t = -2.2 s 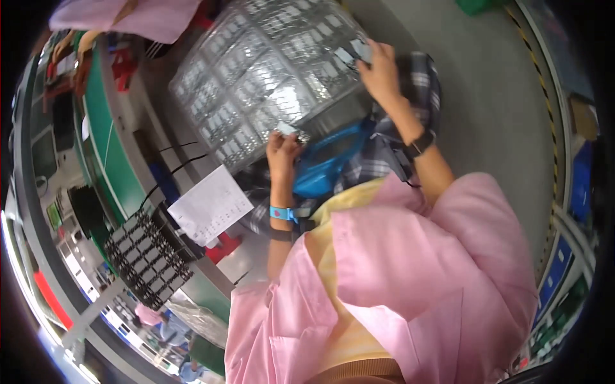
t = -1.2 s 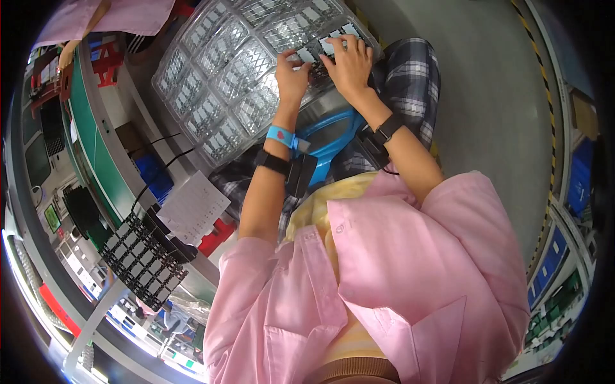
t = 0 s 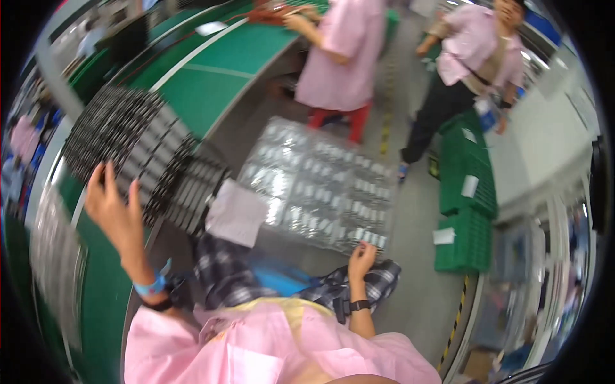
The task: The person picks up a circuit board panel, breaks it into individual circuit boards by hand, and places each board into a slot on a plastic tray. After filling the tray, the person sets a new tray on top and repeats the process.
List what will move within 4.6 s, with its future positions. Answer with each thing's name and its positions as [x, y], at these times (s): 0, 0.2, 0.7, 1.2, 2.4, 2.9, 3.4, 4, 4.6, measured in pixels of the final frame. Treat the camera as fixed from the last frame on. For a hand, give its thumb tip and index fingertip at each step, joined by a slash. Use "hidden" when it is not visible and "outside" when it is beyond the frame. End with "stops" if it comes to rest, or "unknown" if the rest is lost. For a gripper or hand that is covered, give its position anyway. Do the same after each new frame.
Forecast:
large black circuit board panel: [130, 144] [141, 147] [174, 132] [311, 239] [326, 234] [342, 236] [331, 236] [330, 235] [323, 237]
left hand: [127, 179]/[107, 160] [120, 170]/[107, 155] [114, 175]/[108, 162] [287, 218]/[293, 203] [318, 233]/[311, 222] [333, 235]/[327, 219] [334, 229]/[327, 214] [332, 228]/[326, 213] [326, 226]/[318, 214]
right hand: [360, 248]/[362, 243] [362, 250]/[364, 245] [342, 238]/[333, 234] [342, 237]/[336, 224] [332, 243]/[342, 236] [354, 245]/[365, 232] [349, 238]/[365, 227] [346, 238]/[363, 231] [339, 236]/[353, 232]

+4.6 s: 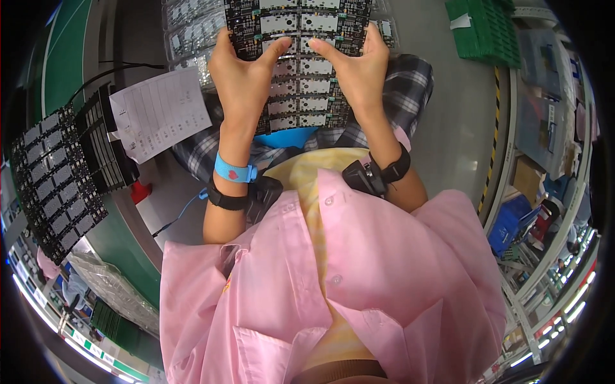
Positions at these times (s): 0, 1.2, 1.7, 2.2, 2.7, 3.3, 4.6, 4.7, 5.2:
large black circuit board panel: [299, 53] [297, 59] [301, 57] [357, 51] [334, 49] [271, 73] [281, 107] [266, 105] [261, 108]
half-panel circuit board strip: hidden hidden hidden [224, 38] [211, 28] [211, 45] stops
small circuit board: hidden hidden hidden hidden hidden hidden hidden [324, 87] [336, 20]
left hand: [283, 39]/[260, 30] [288, 64]/[261, 39] [294, 70]/[269, 48] [248, 53]/[214, 43] [219, 44]/[208, 36] [237, 78]/[239, 69] [305, 61]/[295, 76] [294, 55]/[288, 74] [269, 48]/[270, 73]
right hand: [316, 42]/[335, 28] [317, 69]/[339, 22] [315, 68]/[339, 25] [348, 46]/[373, 29] [344, 68]/[352, 51] [312, 74]/[319, 53] [311, 53]/[310, 79] [327, 44]/[321, 70] [332, 14]/[338, 9]

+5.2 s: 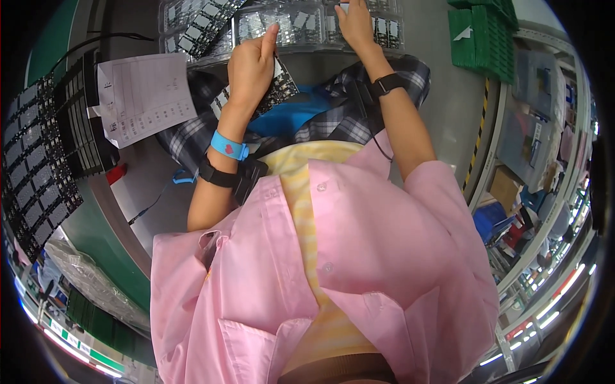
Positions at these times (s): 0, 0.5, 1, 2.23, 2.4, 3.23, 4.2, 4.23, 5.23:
large black circuit board panel: [258, 91] [260, 90] [263, 79] [247, 85] [249, 84] [258, 79] [242, 77] [243, 77] [260, 81]
left hand: [277, 29]/[271, 56] [286, 34]/[274, 51] [296, 36]/[283, 49] [259, 27]/[258, 53] [266, 29]/[261, 53] [286, 38]/[269, 54] [240, 31]/[237, 58] [241, 31]/[237, 57] [264, 37]/[254, 59]
right hand: [341, 5]/[349, 1] [331, 16]/[340, 13] [311, 35]/[308, 50] [302, 4]/[306, 2] [313, 1]/outside [293, 30]/[295, 44] [284, 7]/[297, 0] [284, 10]/[298, 2] [263, 38]/[271, 49]

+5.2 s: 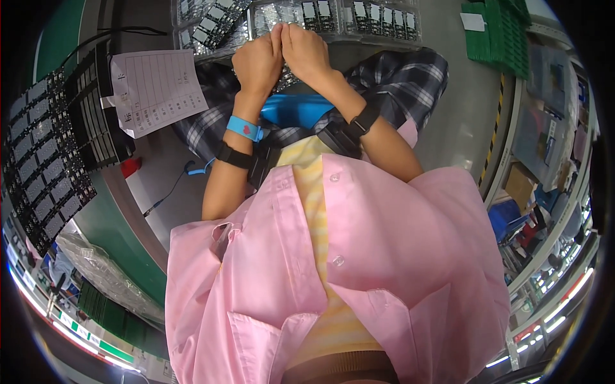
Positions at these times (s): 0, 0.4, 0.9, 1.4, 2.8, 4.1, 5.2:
large black circuit board panel: [279, 72] [273, 71] [250, 65] [274, 65] [254, 55] [347, 35] outside
half-panel circuit board strip: [220, 17] [220, 17] [220, 17] [220, 17] [220, 17] [223, 13] outside
left hand: [282, 27]/[272, 49] [269, 31]/[261, 56] [232, 17]/[241, 43] [265, 14]/[262, 27] [241, 19]/[240, 31] [266, 7]/[257, 3] [253, 6]/outside
right hand: [281, 29]/[289, 40] [272, 29]/[273, 45] [284, 1]/outside [269, 32]/[274, 43] outside [356, 19]/[352, 20] outside

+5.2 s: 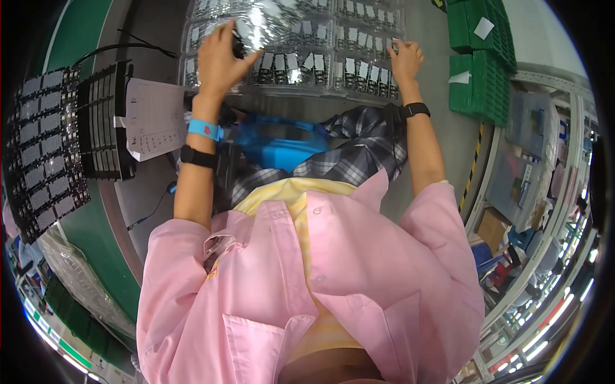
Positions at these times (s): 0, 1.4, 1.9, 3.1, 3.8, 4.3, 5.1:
half-panel circuit board strip: [255, 24] [273, 121] [279, 122] [283, 109] [286, 102] [273, 99] [277, 94]
small circuit board: hidden [394, 63] [389, 41] [395, 50] [395, 50] hidden hidden
small circuit board: hidden hidden hidden hidden [314, 95] [380, 33] [379, 44]
left hand: [257, 51]/[235, 19] [302, 65]/[288, 90] [301, 68]/[288, 92] [317, 73]/[302, 81] [306, 63]/[299, 76] [298, 56]/[286, 72] [315, 57]/[305, 57]
right hand: [390, 47]/[396, 43] [402, 44]/[391, 55] [384, 36]/[394, 34] [326, 67]/[323, 82] [319, 68]/[309, 89] [376, 29]/[381, 26] [344, 48]/[345, 45]

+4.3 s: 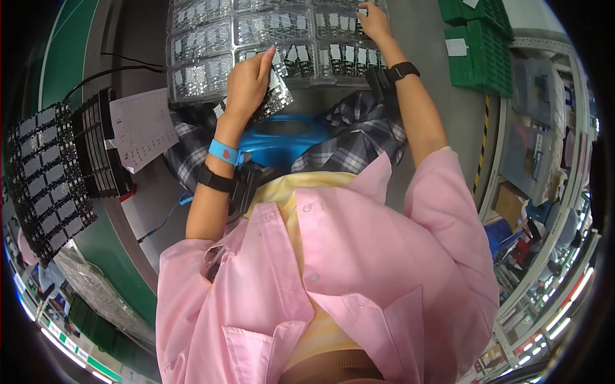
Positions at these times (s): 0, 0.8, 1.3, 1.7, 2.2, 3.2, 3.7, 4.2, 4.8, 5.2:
half-panel circuit board strip: [258, 98] [261, 92] [263, 95] [273, 100] [262, 92] [284, 93] [263, 85] [272, 82] [278, 88] [278, 89]
left hand: [274, 51]/[267, 68] [292, 49]/[283, 51] [290, 59]/[276, 74] [299, 65]/[283, 81] [267, 44]/[259, 72] [297, 55]/[283, 68] [258, 48]/[254, 75] [273, 46]/[265, 67] [280, 50]/[269, 63] [282, 45]/[272, 66]
right hand: [358, 12]/[363, 7] [323, 35]/[326, 32] [296, 63]/[301, 67] [297, 53]/[296, 75] [343, 3]/[346, 10] [298, 46]/[299, 62] [332, 4]/[338, 6] [328, 10]/[342, 3] [284, 50]/[290, 61] [282, 45]/[284, 61]

